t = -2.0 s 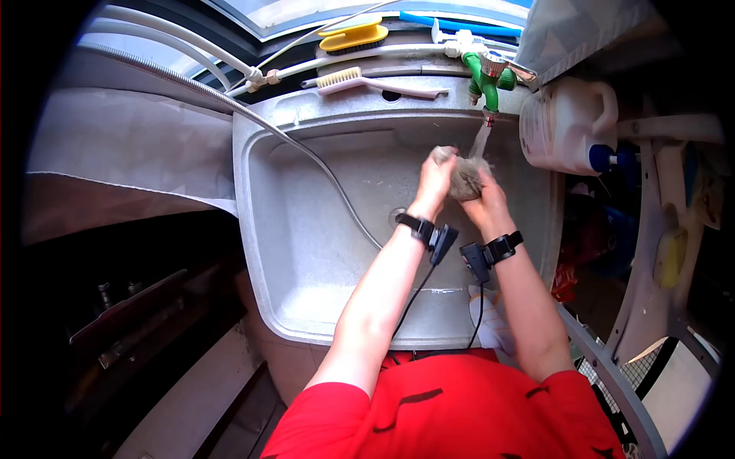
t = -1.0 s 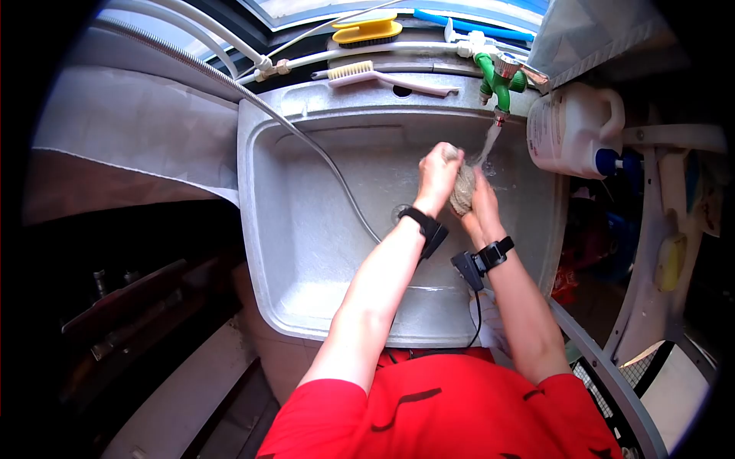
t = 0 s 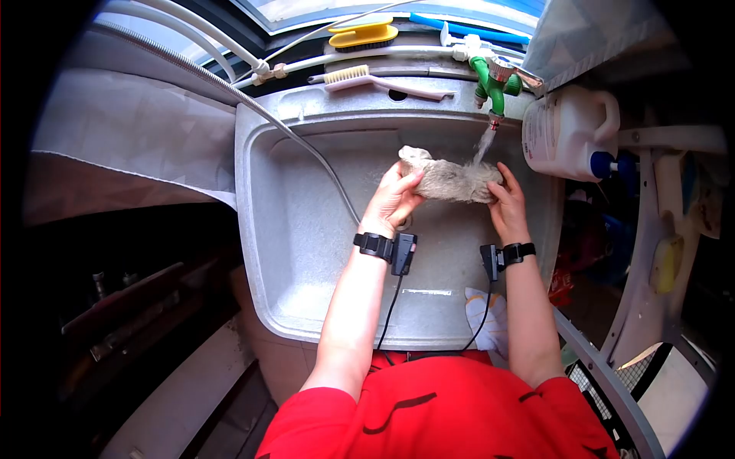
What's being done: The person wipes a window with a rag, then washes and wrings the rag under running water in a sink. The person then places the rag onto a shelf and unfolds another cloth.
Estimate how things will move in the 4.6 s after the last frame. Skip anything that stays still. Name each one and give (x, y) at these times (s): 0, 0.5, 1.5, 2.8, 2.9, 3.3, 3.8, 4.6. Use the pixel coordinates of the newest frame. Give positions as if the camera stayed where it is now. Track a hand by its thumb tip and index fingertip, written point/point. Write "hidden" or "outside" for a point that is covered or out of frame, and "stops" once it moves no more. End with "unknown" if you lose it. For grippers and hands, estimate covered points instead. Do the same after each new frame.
gray-beige rag: (452, 180) (479, 185) (463, 179) (472, 183) (479, 167) (453, 176) (464, 175) (445, 179)
left hand: (415, 161)/(423, 150) (479, 204)/(478, 178) (433, 160)/(441, 159) (468, 166)/(461, 162) (483, 180)/(476, 168) (415, 143)/(423, 137) (446, 182)/(450, 168) (407, 159)/(421, 153)
right hand: (490, 178)/(495, 161) (492, 160)/(472, 158) (494, 160)/(474, 154) (484, 159)/(474, 157) (491, 156)/(477, 153) (495, 169)/(483, 164) (484, 173)/(476, 160) (484, 179)/(478, 178)

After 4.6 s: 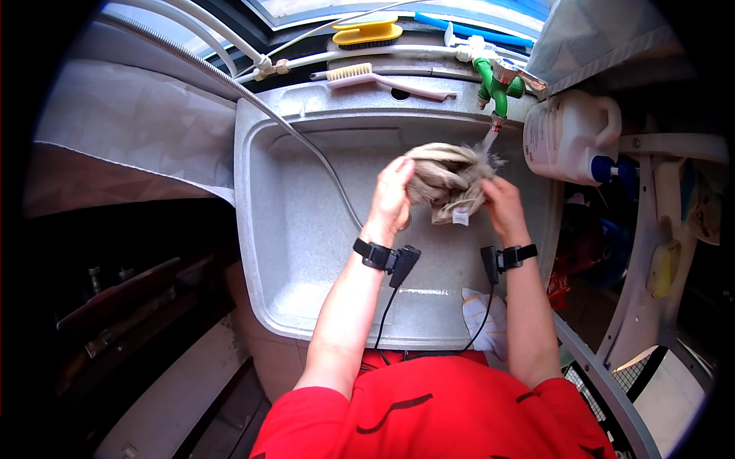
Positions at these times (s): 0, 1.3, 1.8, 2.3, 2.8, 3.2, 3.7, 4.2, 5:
gray-beige rag: (446, 179) (457, 190) (482, 196) (456, 212) (466, 200) (466, 162) (486, 172) (485, 185) (504, 216)
left hand: (409, 158)/(423, 152) (447, 157)/(455, 163) (482, 204)/(481, 198) (421, 191)/(420, 196) (413, 220)/(408, 219) (428, 192)/(424, 195) (501, 180)/(488, 161) (515, 138)/(498, 128) (411, 168)/(418, 163)
right hand: (484, 180)/(478, 178) (480, 176)/(467, 170) (493, 175)/(475, 178) (478, 188)/(469, 185) (495, 178)/(480, 174) (499, 150)/(483, 142) (499, 161)/(483, 155) (508, 162)/(492, 157) (531, 200)/(514, 190)

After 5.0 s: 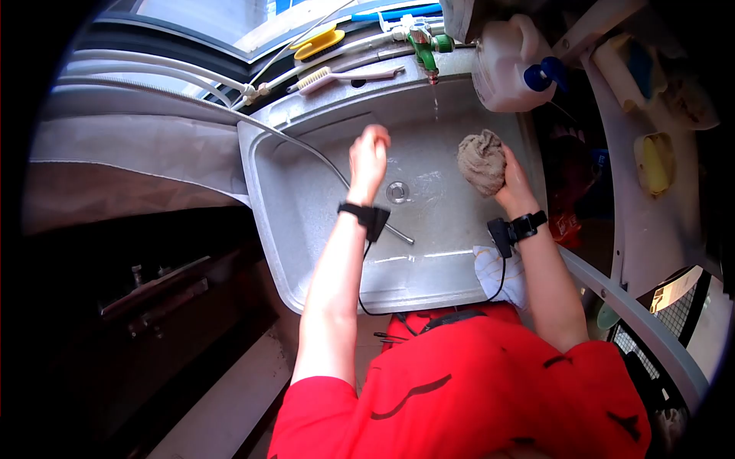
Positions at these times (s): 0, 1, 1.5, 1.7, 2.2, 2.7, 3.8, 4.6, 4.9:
gray-beige rag: (481, 162) (429, 214) (424, 232) (417, 240) (411, 226) (390, 252) (452, 262) (542, 359) (563, 372)
left hand: (383, 139)/(387, 133) (422, 179)/(430, 173) (437, 243)/(428, 235) (420, 235)/(417, 227) (411, 208)/(422, 204) (385, 218)/(397, 215) (432, 297)/(427, 239) (555, 382)/(574, 358) (580, 397)/(595, 381)
right hand: (501, 139)/(485, 136) (435, 185)/(432, 183) (455, 203)/(429, 201) (434, 210)/(423, 214) (424, 218)/(427, 218) (392, 233)/(399, 233) (476, 270)/(479, 219) (584, 349)/(563, 338) (604, 370)/(594, 370)

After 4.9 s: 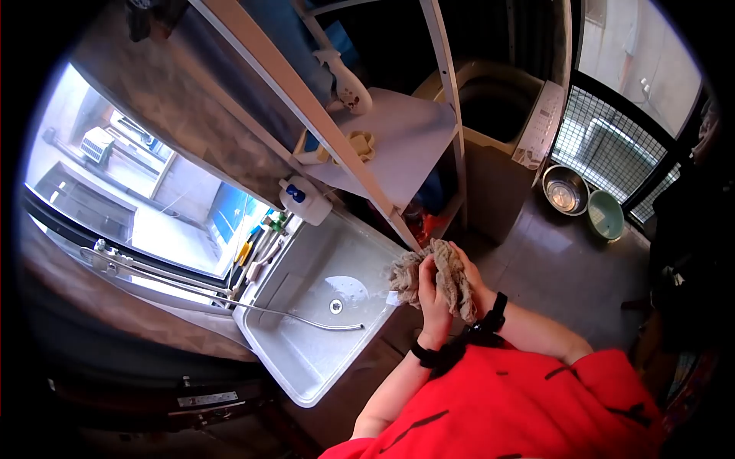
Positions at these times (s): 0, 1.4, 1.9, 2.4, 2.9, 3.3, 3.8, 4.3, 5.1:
gray-beige rag: (436, 278) (415, 147) stops
left hand: (445, 268)/(434, 249) (376, 273)/(380, 264) (412, 211)/(414, 206) (401, 191)/(411, 198) (396, 195)/(405, 198) (399, 196)/(406, 199) (415, 204)/(422, 206) unknown
right hand: (451, 239)/(434, 248) (459, 145)/(458, 141) (450, 123)/(457, 129) (449, 120)/(453, 130) (454, 123)/(452, 129) (456, 125)/(455, 132) (467, 123)/(464, 132) unknown

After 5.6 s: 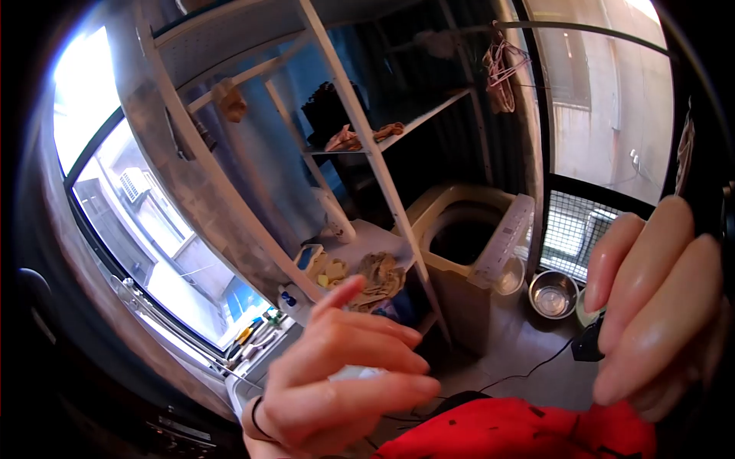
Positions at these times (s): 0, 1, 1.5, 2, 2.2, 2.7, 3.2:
thin tan stocking-like cloth: (388, 131) (388, 131) (416, 156) (444, 184) (451, 187) (493, 246) (540, 256)
left hand: (428, 382)/(426, 381) (414, 158)/(414, 136) (397, 124)/(398, 121) (433, 151)/(441, 145) (418, 155)/(425, 150) (471, 249)/(467, 237) (475, 324)/(470, 313)
right hand: (609, 377)/(617, 387) (622, 233)/(620, 224) (527, 201)/(515, 195) (475, 185)/(467, 177) (494, 183)/(491, 193) (518, 212)/(509, 221) (545, 235)/(542, 241)

